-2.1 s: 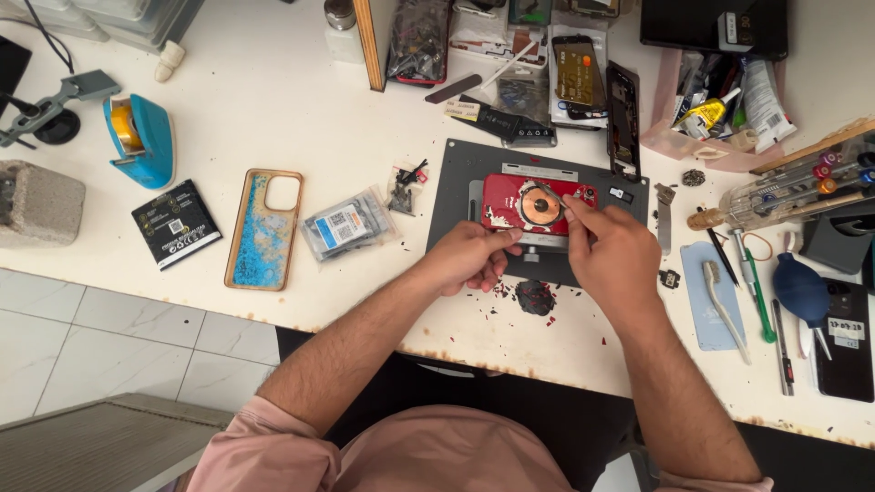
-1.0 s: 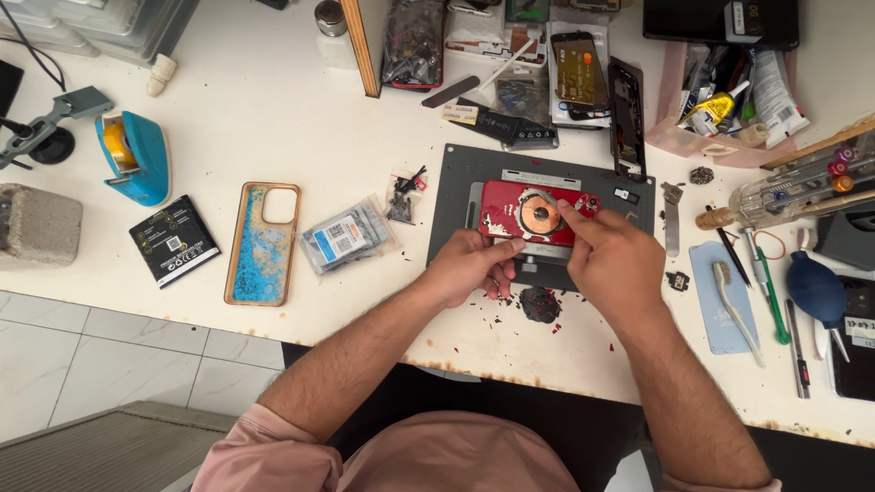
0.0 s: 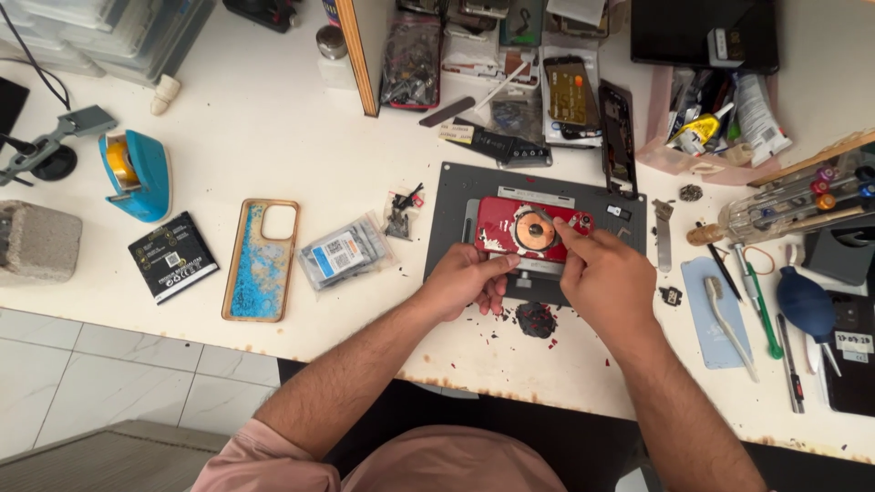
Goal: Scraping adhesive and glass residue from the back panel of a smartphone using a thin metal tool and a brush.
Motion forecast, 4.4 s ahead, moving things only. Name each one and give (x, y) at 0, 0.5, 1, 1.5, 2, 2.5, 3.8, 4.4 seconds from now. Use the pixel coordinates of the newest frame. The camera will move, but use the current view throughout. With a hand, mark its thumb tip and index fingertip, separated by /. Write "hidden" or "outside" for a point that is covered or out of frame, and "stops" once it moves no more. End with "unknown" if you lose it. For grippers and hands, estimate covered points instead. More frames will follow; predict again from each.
thin metal scraping tool: (547, 216) (544, 218) (543, 221) (545, 217) (544, 217) (563, 214) (546, 219) (565, 223)
right hand: (578, 248)/(560, 228) (575, 250)/(555, 228) (575, 255)/(551, 231) (575, 250)/(553, 229) (578, 251)/(554, 231) (589, 240)/(577, 223) (574, 254)/(555, 229) (587, 247)/(577, 228)

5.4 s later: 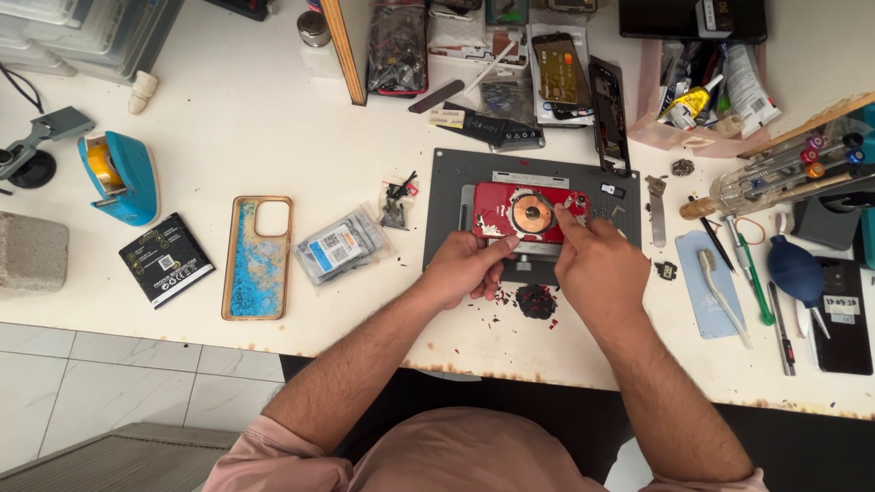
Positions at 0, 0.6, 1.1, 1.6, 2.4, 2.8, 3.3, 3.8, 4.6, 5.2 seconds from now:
right hand: (575, 236)/(560, 214) (577, 237)/(558, 214) (574, 224)/(564, 209) (574, 223)/(563, 209) (579, 223)/(561, 209) (581, 220)/(562, 208) (577, 216)/(565, 206) (571, 214)/(561, 203) (572, 213)/(563, 201) (563, 215)/(553, 202)

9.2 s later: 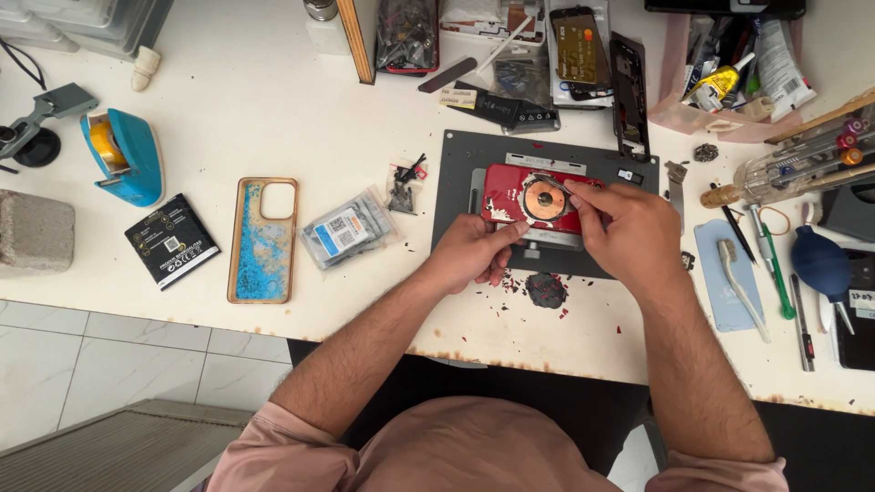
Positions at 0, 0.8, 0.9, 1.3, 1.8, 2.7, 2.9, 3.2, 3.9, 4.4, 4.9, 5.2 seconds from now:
thin metal scraping tool: (556, 183) (554, 181) (554, 180) (556, 181) (554, 179) (557, 183) (555, 179) (555, 180) (565, 180) (570, 178) (570, 172) (559, 182)
right hand: (580, 197)/(570, 185) (586, 202)/(566, 190) (588, 203)/(565, 189) (583, 202)/(568, 190) (588, 201)/(563, 187) (579, 196)/(570, 184) (584, 198)/(567, 190) (582, 196)/(568, 188) (586, 195)/(580, 184) (590, 192)/(585, 179) (588, 186)/(584, 173) (578, 195)/(572, 183)

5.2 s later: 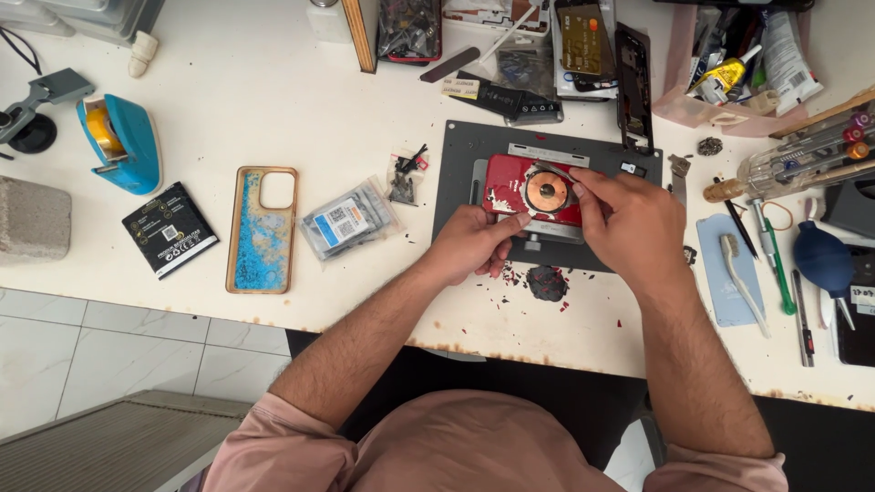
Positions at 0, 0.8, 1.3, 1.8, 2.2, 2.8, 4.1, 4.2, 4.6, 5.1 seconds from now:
red smartphone in a grey repair clamp: (544, 191) (545, 192) (544, 189) (554, 167) (552, 179) stops
thin metal scraping tool: (562, 172) (600, 135) (602, 145) (634, 174) (613, 203) (615, 190) (582, 176) stops
left hand: (524, 218)/(519, 244) (523, 213)/(514, 243) (515, 201)/(497, 223) (525, 125)/(516, 148) (529, 137)/(523, 153) (521, 177)/(501, 149) (517, 175)/(503, 136) stops
right hand: (581, 185)/(575, 173) (593, 145)/(596, 148) (590, 164)/(589, 161) (598, 194)/(599, 190) (585, 220)/(589, 209) (630, 219)/(627, 192) (591, 227)/(591, 191) (592, 226)/(591, 191) (601, 219)/(593, 188) (593, 220)/(591, 186)

